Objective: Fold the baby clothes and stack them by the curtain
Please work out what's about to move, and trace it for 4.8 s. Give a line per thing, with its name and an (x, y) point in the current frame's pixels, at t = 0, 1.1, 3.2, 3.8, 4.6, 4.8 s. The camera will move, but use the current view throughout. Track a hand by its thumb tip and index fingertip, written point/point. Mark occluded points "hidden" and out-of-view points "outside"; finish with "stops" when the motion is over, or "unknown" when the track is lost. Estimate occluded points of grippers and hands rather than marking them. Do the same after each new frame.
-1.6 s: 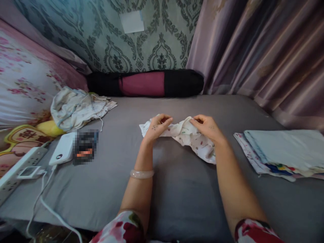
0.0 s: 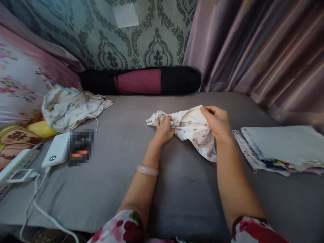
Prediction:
white patterned baby shirt: (191, 128) (192, 128) (175, 121) (175, 119) (171, 110) (172, 115)
left hand: (171, 130)/(174, 121) (167, 117)/(168, 117) unknown
right hand: (200, 106)/(200, 110) (204, 110)/(204, 112) (213, 85)/(213, 89) (209, 91)/(208, 92) (205, 74)/(203, 79) (210, 79)/(207, 85)

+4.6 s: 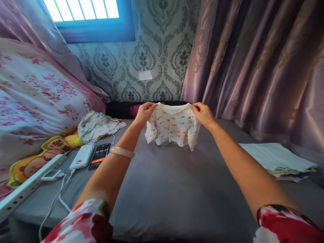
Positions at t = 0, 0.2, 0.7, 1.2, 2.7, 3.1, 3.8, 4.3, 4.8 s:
white patterned baby shirt: (172, 126) (173, 127) (172, 157) (172, 163) (168, 145) (169, 140) stops
left hand: (157, 105)/(157, 108) (154, 106)/(154, 108) (160, 130)/(158, 132) (160, 138)/(160, 140) (160, 130)/(159, 128) (173, 142)/(174, 140) (192, 157)/(191, 154) (194, 158)/(190, 152) (189, 154)/(188, 155)
right hand: (190, 106)/(190, 109) (192, 108)/(192, 111) (184, 131)/(185, 133) (180, 138)/(181, 141) (178, 130)/(177, 129) (183, 135)/(181, 133) (200, 146)/(200, 144) (212, 143)/(205, 143) unknown

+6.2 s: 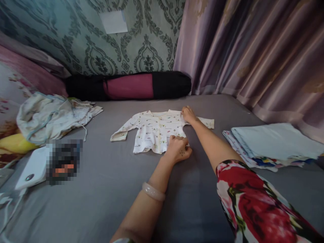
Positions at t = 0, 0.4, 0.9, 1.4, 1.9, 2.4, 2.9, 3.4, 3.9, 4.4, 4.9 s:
left hand: (188, 148)/(187, 147) (185, 144)/(185, 143) (188, 147)/(187, 148) (187, 144)/(188, 139) (187, 146)/(189, 140) (187, 146)/(188, 139) (187, 146)/(188, 139) (166, 132)/(170, 130) (143, 131)/(143, 130) (139, 153)/(134, 145) (139, 145)/(135, 141)
right hand: (182, 112)/(182, 112) (187, 119)/(183, 117) (187, 124)/(184, 125) (207, 120)/(208, 119) (209, 119)/(210, 118) (179, 117)/(180, 114) unknown

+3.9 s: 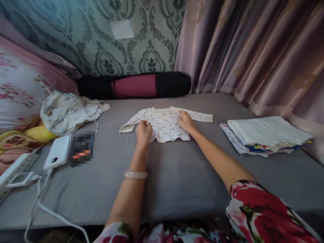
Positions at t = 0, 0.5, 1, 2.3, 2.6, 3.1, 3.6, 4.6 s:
left hand: (149, 124)/(148, 123) (146, 142)/(141, 137) (145, 136)/(142, 133) (155, 134)/(154, 129) (157, 136)/(159, 132) (164, 144)/(162, 140) (166, 140)/(165, 141) (127, 127)/(124, 127)
right hand: (179, 116)/(178, 113) (187, 141)/(185, 132) (186, 137)/(185, 135) (174, 129)/(177, 123) (167, 138)/(166, 131) (168, 132)/(167, 135) (169, 130)/(168, 135) (161, 126)/(159, 126)

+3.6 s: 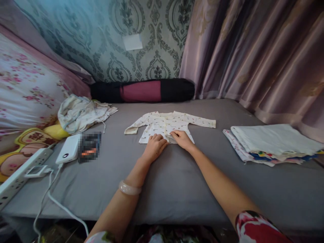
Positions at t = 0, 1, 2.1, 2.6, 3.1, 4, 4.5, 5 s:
left hand: (167, 143)/(167, 144) (131, 129)/(129, 129) (126, 124)/(124, 124) (122, 121)/(123, 119) (123, 120)/(124, 119) (122, 121)/(124, 117) (124, 119)/(123, 115) (169, 133)/(165, 129)
right hand: (170, 133)/(170, 138) (164, 129)/(162, 130) (155, 115)/(152, 114) (158, 113)/(155, 112) (148, 116)/(153, 113) (146, 118)/(150, 114) (167, 121)/(171, 117) (175, 130)/(180, 125)

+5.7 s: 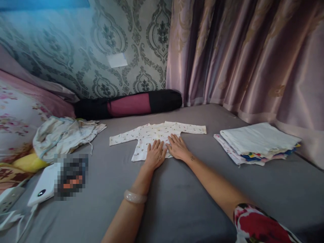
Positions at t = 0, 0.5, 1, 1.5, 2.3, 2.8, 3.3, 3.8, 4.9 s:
left hand: (166, 149)/(164, 141) (167, 148)/(164, 141) (167, 149)/(164, 142) (164, 147)/(164, 143) (164, 148)/(164, 143) (164, 148)/(164, 143) (164, 148)/(164, 143) (161, 145)/(157, 139) (159, 144)/(148, 139)
right hand: (167, 144)/(169, 137) (169, 124)/(168, 126) (167, 122)/(165, 122) (155, 123)/(155, 125) (153, 124)/(152, 124) (151, 123)/(151, 123) (157, 126)/(158, 123) (147, 129)/(146, 125) (163, 133)/(165, 128)

